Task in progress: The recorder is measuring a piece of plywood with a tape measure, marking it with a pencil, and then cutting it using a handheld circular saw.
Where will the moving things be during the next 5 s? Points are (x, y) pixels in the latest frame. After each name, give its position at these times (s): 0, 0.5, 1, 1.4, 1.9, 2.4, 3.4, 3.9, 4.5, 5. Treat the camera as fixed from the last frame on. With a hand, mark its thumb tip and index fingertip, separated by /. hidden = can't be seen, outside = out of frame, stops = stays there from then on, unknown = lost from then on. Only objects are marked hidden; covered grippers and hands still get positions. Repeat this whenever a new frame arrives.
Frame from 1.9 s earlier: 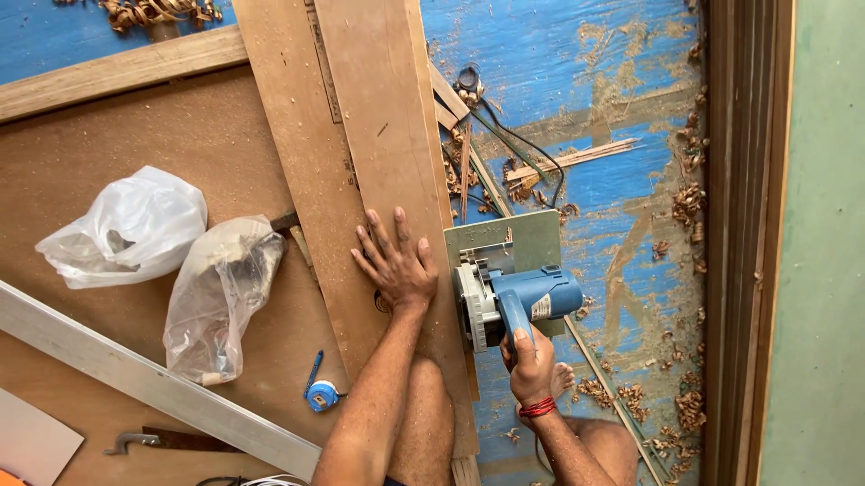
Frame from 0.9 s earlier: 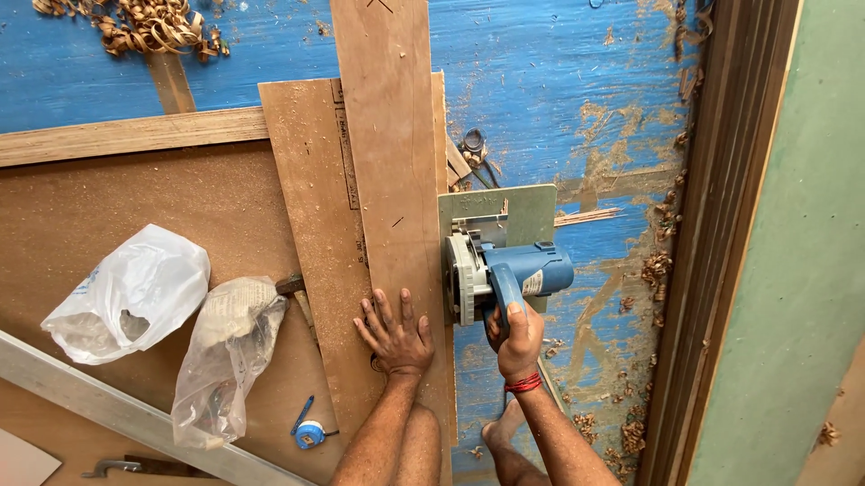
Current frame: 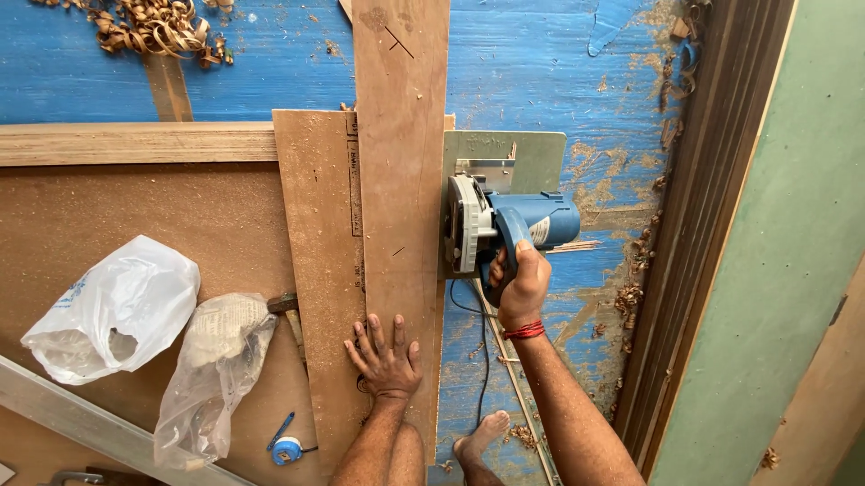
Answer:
blue circular saw with green base plate: (508, 216) (512, 169) (510, 149) (509, 100) (512, 187) (511, 311) (548, 287) stops
long narrow plywood strip: (401, 216) (399, 211) (382, 211) (367, 209) (334, 186) (324, 198) (393, 161) (461, 201) (472, 231) (471, 209)
blue tape measure: (285, 451) (285, 451) (285, 451) (285, 451) (285, 451) (285, 451) (285, 451) (285, 451) (280, 429) (365, 452)
left hand: (413, 342)/(397, 316) (412, 339)/(396, 313) (414, 334)/(398, 308) (412, 336)/(397, 311) (419, 346)/(406, 317) (425, 358)/(413, 328) (439, 349)/(417, 323) (459, 362)/(460, 324) (302, 474)/(294, 457) outside
right hand: (526, 241)/(503, 259) (533, 184)/(509, 205) (534, 163)/(513, 188) (541, 89)/(513, 120) (554, 182)/(550, 189) (542, 347)/(536, 348) unknown

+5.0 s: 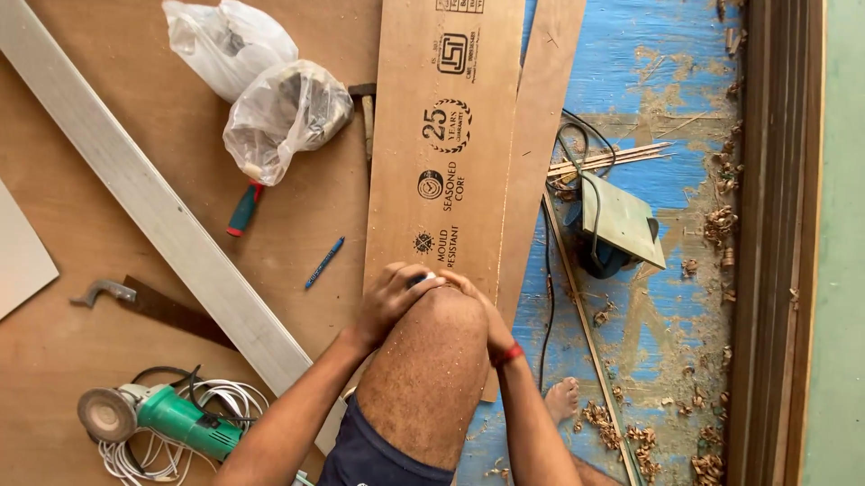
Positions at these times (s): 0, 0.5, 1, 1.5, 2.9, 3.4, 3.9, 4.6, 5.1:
blue tape measure: (422, 281) (428, 306) (541, 300) (526, 303) (568, 210) outside outside outside outside
left hand: (427, 295)/(432, 272) (430, 314)/(434, 310) (370, 277)/(367, 280) (373, 277)/(368, 277) (396, 134)/(397, 131) outside outside outside outside
right hand: (465, 283)/(442, 274) (453, 325)/(445, 306) (519, 296)/(528, 293) (518, 295)/(525, 295) (561, 190)/(561, 200) outside outside outside outside

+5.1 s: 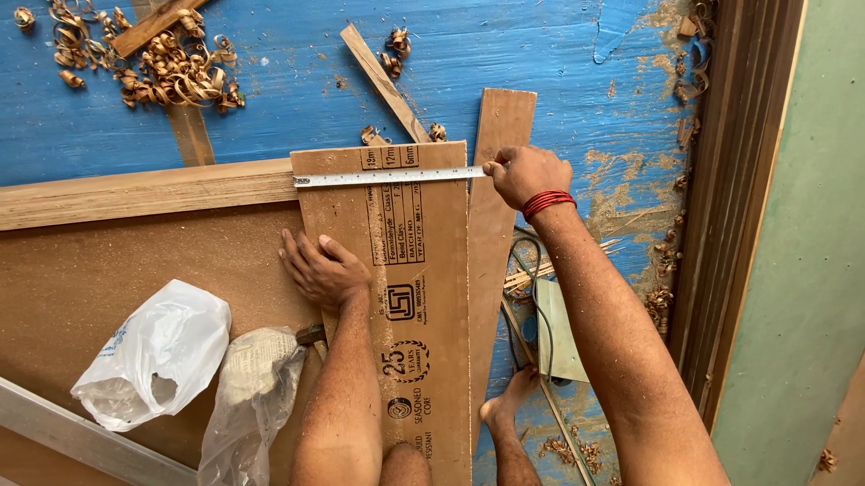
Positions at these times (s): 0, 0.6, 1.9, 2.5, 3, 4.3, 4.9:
blue tape measure: (504, 169) (503, 171) (506, 174) (506, 174) (504, 172) (479, 399) (489, 398)
left hand: (322, 239)/(297, 230) (322, 241)/(296, 232) (323, 241)/(296, 232) (323, 241)/(296, 232) (321, 238)/(295, 230) (331, 230)/(303, 222) (411, 327)/(395, 296)
right hand: (487, 167)/(499, 166) (486, 168)/(498, 170) (493, 174)/(504, 175) (490, 173)/(505, 173) (490, 172)/(505, 173) (474, 391)/(471, 391) (478, 396)/(491, 394)

